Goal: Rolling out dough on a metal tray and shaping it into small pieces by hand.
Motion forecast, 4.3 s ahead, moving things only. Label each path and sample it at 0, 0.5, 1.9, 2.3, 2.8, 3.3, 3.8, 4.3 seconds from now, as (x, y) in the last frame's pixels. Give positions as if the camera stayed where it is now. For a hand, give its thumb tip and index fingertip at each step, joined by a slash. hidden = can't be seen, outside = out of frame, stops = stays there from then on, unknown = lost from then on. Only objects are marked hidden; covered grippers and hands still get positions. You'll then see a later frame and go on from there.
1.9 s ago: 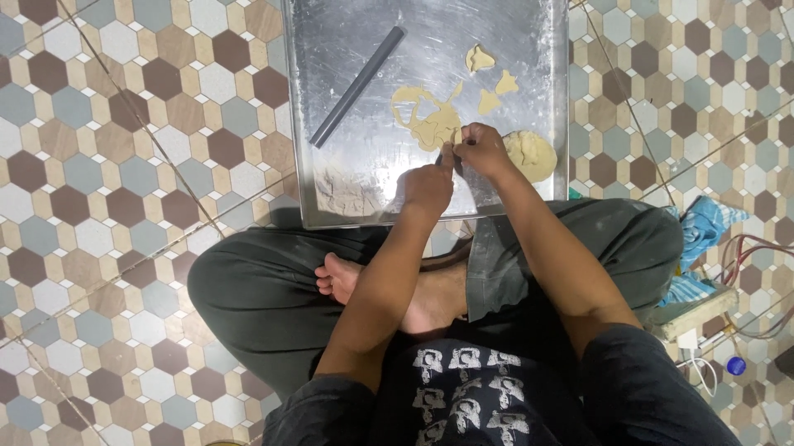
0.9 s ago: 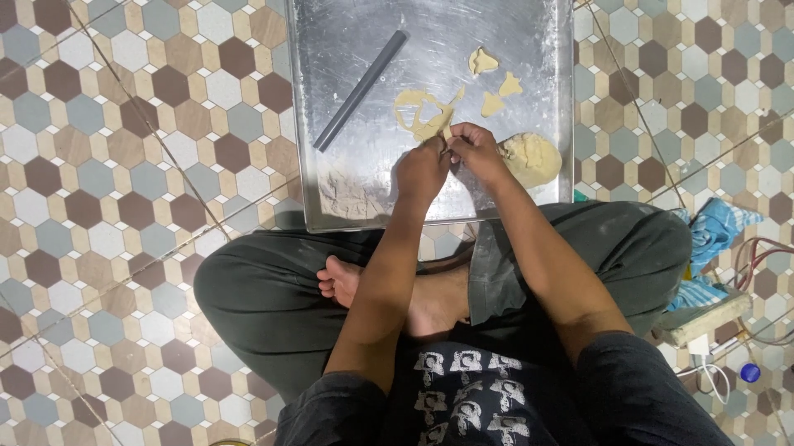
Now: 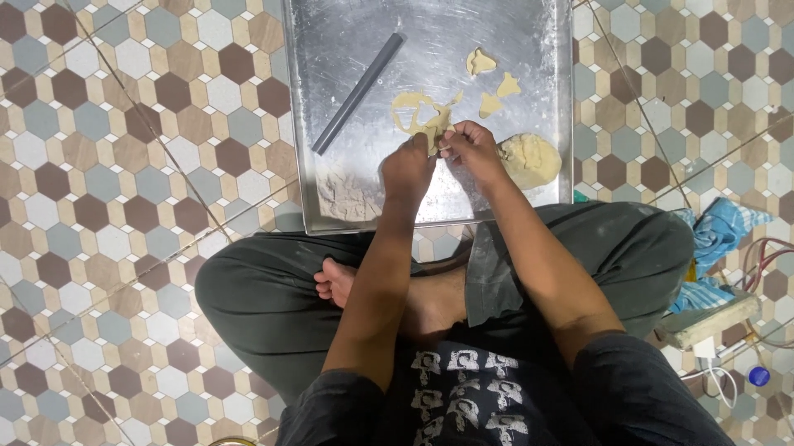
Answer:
leftover dough trimmings: (427, 121) (427, 120) (423, 114) (420, 112) (419, 111) (422, 111) (426, 110) (415, 105)
bell-shaped dough cutout: hidden hidden (422, 139) (421, 138) (420, 136) (417, 162) stops
left hand: (429, 154)/(420, 150) (421, 144)/(423, 143) (406, 124)/(405, 124) (406, 124)/(403, 122) (404, 124)/(403, 121) (404, 124)/(403, 121) (405, 125)/(405, 121) (424, 129)/(421, 120)
right hand: (448, 131)/(446, 136) (450, 129)/(447, 132) (436, 147)/(435, 135) (418, 147)/(439, 135) (418, 144)/(427, 141) (424, 166)/(425, 166) (448, 186)/(446, 179) (494, 97)/(502, 74)

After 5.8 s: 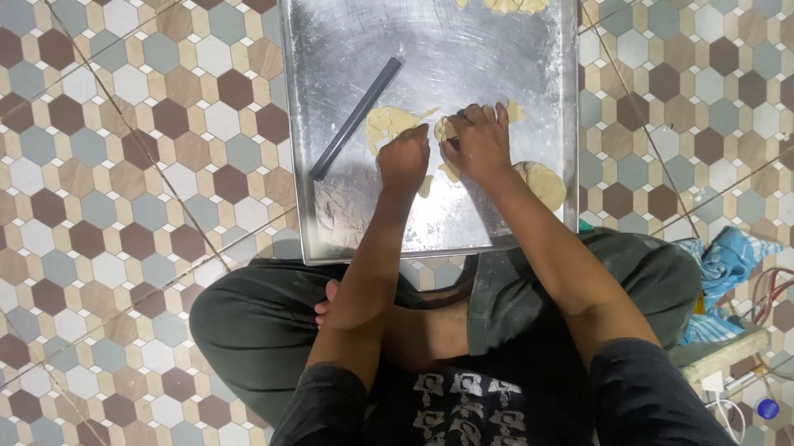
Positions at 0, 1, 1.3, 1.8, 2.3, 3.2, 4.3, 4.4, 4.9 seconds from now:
leftover dough trimmings: (390, 125) (390, 125) (390, 125) (399, 122) (401, 121) (382, 134) (406, 118) (401, 117) (433, 176)
left hand: (423, 142)/(426, 130) (426, 134)/(427, 135) (421, 132)/(422, 132) (382, 116)/(384, 116) (400, 139)/(388, 117) (442, 129)/(466, 110) (390, 123)/(388, 114) (391, 122)/(390, 111) (435, 179)/(427, 161)
right hand: (445, 146)/(452, 122) (446, 149)/(446, 127) (446, 150)/(447, 126) (449, 146)/(459, 114) (460, 216)/(464, 193) (435, 249)/(432, 239) (435, 246)/(430, 233) (435, 244)/(430, 232) (476, 187)/(442, 182)

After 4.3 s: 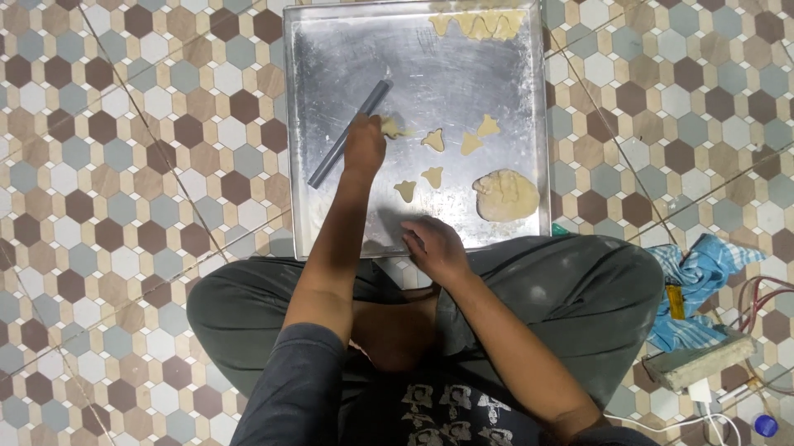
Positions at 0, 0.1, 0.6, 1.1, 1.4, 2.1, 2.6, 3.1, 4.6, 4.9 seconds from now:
leftover dough trimmings: (391, 128) (385, 126) (401, 168) (463, 207) (412, 249) (419, 234) (407, 244) (398, 246) (331, 185) (329, 183)
left hand: (377, 133)/(376, 126) (377, 132)/(377, 122) (405, 173)/(400, 158) (445, 233)/(425, 203) (400, 211)/(435, 217) (411, 200)/(425, 207) (398, 206)/(416, 213) (387, 209)/(421, 216) (327, 166)/(334, 158) (327, 162)/(334, 156)
right hand: (406, 235)/(403, 224) (406, 233)/(403, 223) (444, 181)/(417, 180) (453, 190)/(452, 204) (398, 244)/(413, 239) (404, 233)/(414, 212) (389, 246)/(400, 211) (377, 246)/(391, 238) (429, 142)/(425, 122) (432, 140)/(431, 129)

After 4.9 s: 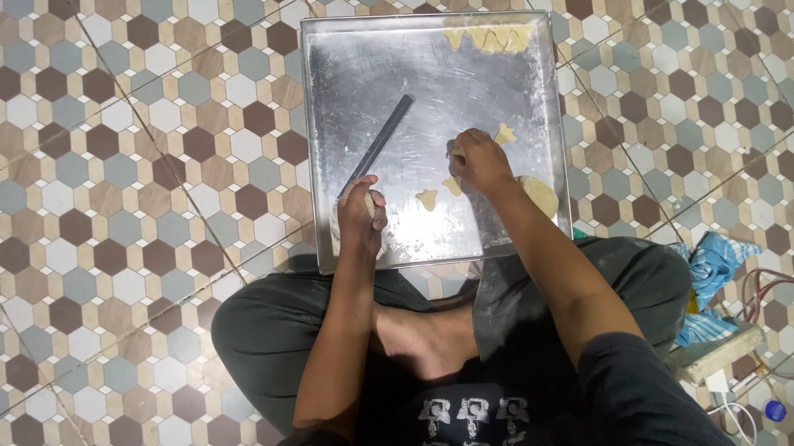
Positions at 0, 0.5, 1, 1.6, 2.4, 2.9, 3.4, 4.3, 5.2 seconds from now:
leftover dough trimmings: (370, 204) (369, 204) (366, 204) (370, 204) (452, 251) (445, 253) (456, 246) (467, 244) (459, 231)
metal bell-shaped cookie cutter: (455, 152) (455, 154) (456, 152) (416, 168) (417, 175) stops
left hand: (365, 184)/(370, 177) (363, 182)/(369, 177) (360, 181)/(367, 177) (365, 179)/(369, 176) (447, 233)/(456, 241) (417, 215)/(454, 220) (460, 232)/(462, 220) (449, 219)/(481, 221) (460, 231)/(462, 233)
right hand: (458, 160)/(458, 149) (457, 159)/(456, 151) (460, 154)/(462, 151) (415, 166)/(416, 159) (439, 260)/(433, 229) (441, 236)/(461, 254) (454, 268)/(463, 202) (459, 224)/(476, 249) (473, 243)/(458, 214)

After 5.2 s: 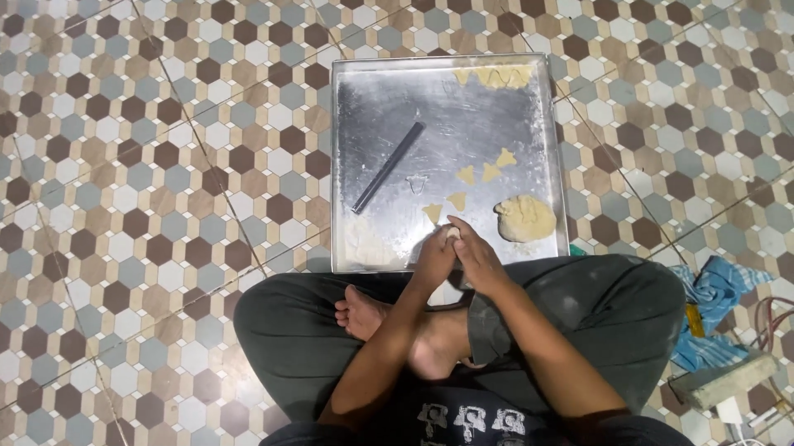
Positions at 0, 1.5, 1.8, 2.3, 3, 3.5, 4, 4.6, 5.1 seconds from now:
leftover dough trimmings: (452, 234) (453, 225) (449, 221) (442, 223) (456, 225) (427, 238) (397, 220) (373, 204) (372, 205)
bell-shaped dough cutout: (466, 175) (466, 175) (466, 175) (466, 175) (466, 175) (466, 175) (466, 175) (466, 175) (449, 172)
left hand: (454, 236)/(457, 239) (452, 232)/(457, 228) (457, 221)/(460, 224) (440, 219)/(446, 227) (437, 206)/(452, 216) (420, 204)/(435, 212) (393, 191)/(399, 213) (370, 185)/(374, 204) (368, 183)/(373, 202)
right hand: (459, 242)/(450, 218) (460, 234)/(447, 218) (460, 223)/(446, 211) (446, 236)/(441, 209) (455, 227)/(450, 218) (426, 236)/(428, 201) (482, 202)/(492, 184) (455, 184)/(469, 171) (464, 166)/(464, 165)

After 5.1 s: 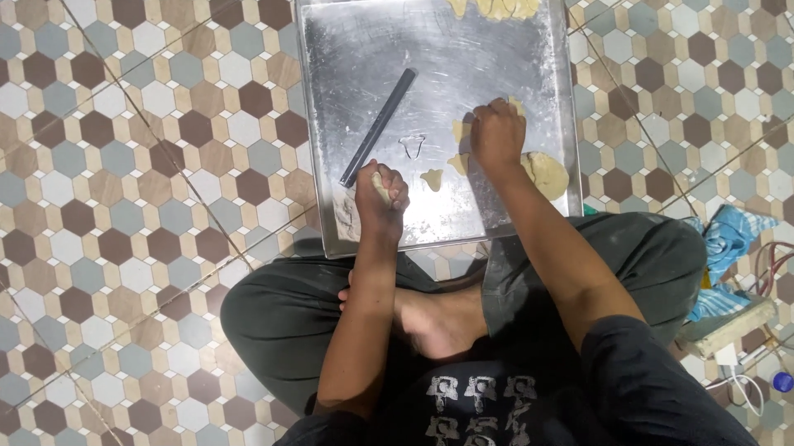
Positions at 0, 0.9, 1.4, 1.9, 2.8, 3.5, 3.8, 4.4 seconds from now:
leftover dough trimmings: (381, 187) (379, 183) (382, 180) (382, 177) (382, 170) stops
bell-shaped dough cutout: (460, 129) (460, 102) (461, 99) (466, 41) (462, 20) stops
bell-shaped dough cutout: (515, 108) hidden hidden hidden (484, 18) stops
left hand: (373, 160)/(382, 184) (372, 158)/(380, 181) (375, 159)/(381, 180) (376, 156)/(379, 173) (378, 152)/(380, 166) stops
right hand: (476, 120)/(476, 118) (477, 98)/(474, 97) (465, 110)/(471, 99) (471, 54)/(474, 53) (468, 31)/(470, 25) (466, 30)/(472, 21) (468, 34)/(471, 28) (469, 42)/(469, 33)

